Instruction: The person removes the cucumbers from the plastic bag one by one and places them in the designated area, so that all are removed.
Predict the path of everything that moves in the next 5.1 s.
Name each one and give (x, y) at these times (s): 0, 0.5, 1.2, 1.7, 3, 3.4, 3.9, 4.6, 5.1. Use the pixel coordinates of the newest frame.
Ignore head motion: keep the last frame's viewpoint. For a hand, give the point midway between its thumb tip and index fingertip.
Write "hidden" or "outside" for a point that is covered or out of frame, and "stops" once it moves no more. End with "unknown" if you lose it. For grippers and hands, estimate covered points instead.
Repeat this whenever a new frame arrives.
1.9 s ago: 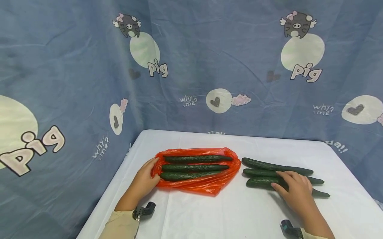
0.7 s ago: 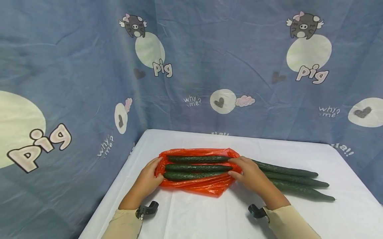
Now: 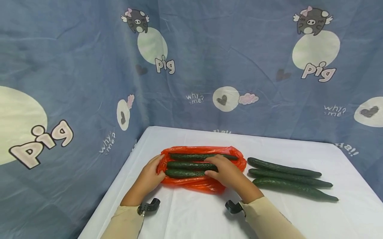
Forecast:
green cucumber: (196, 174) (196, 174) (196, 175) (196, 175) (197, 171) (197, 169) (196, 165) (206, 168) (220, 175)
right hand: (199, 167) (190, 171) (186, 176) (185, 176) (184, 171) (185, 169) (183, 165) (194, 168) (205, 175)

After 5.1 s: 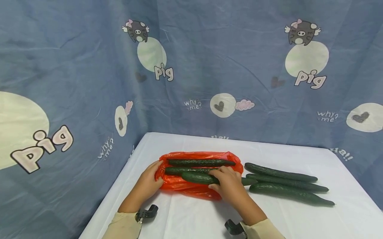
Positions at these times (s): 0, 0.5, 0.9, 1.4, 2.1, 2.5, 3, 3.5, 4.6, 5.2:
green cucumber: (218, 180) (225, 186) (232, 190) (241, 193) (256, 196) (266, 195) (275, 195) (282, 197) (292, 202) (292, 202)
right hand: (203, 180) (211, 185) (217, 188) (225, 191) (238, 193) (247, 193) (256, 194) (263, 195) (273, 201) (269, 196)

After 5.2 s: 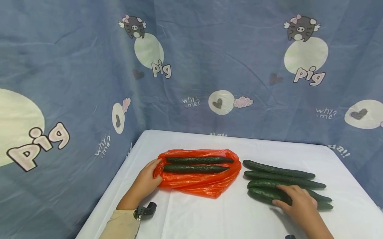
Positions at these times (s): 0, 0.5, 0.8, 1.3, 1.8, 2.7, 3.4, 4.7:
right hand: (267, 193) (260, 186) (247, 183) (221, 169) (203, 160) (187, 165) (190, 169) (192, 165)

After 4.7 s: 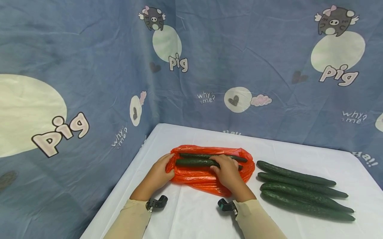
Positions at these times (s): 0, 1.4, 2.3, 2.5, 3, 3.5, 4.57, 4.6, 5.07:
green cucumber: (209, 163) (216, 152) (238, 158) (241, 161) (248, 167) (258, 174) (280, 194) (281, 195) (291, 204)
right hand: (204, 162) (213, 151) (237, 159) (239, 162) (246, 167) (256, 173) (276, 193) (276, 194) (287, 203)

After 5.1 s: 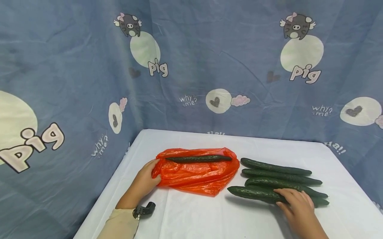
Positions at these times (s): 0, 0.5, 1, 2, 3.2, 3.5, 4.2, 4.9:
green cucumber: (271, 196) (282, 204) (288, 206) (292, 208) (309, 209) stops
right hand: (269, 196) (278, 204) (285, 207) (287, 209) (268, 187) (251, 179) (218, 164) (201, 157)

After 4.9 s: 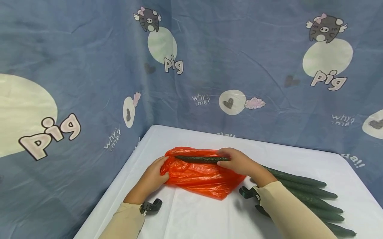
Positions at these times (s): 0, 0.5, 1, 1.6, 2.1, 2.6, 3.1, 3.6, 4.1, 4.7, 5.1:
green cucumber: (208, 160) (208, 160) (205, 158) (206, 158) (207, 158) (209, 158) (211, 156) (209, 152) (208, 153) (221, 175) (240, 190)
right hand: (211, 158) (199, 157) (194, 159) (193, 159) (194, 160) (197, 160) (200, 158) (198, 154) (198, 156) (213, 176) (230, 190)

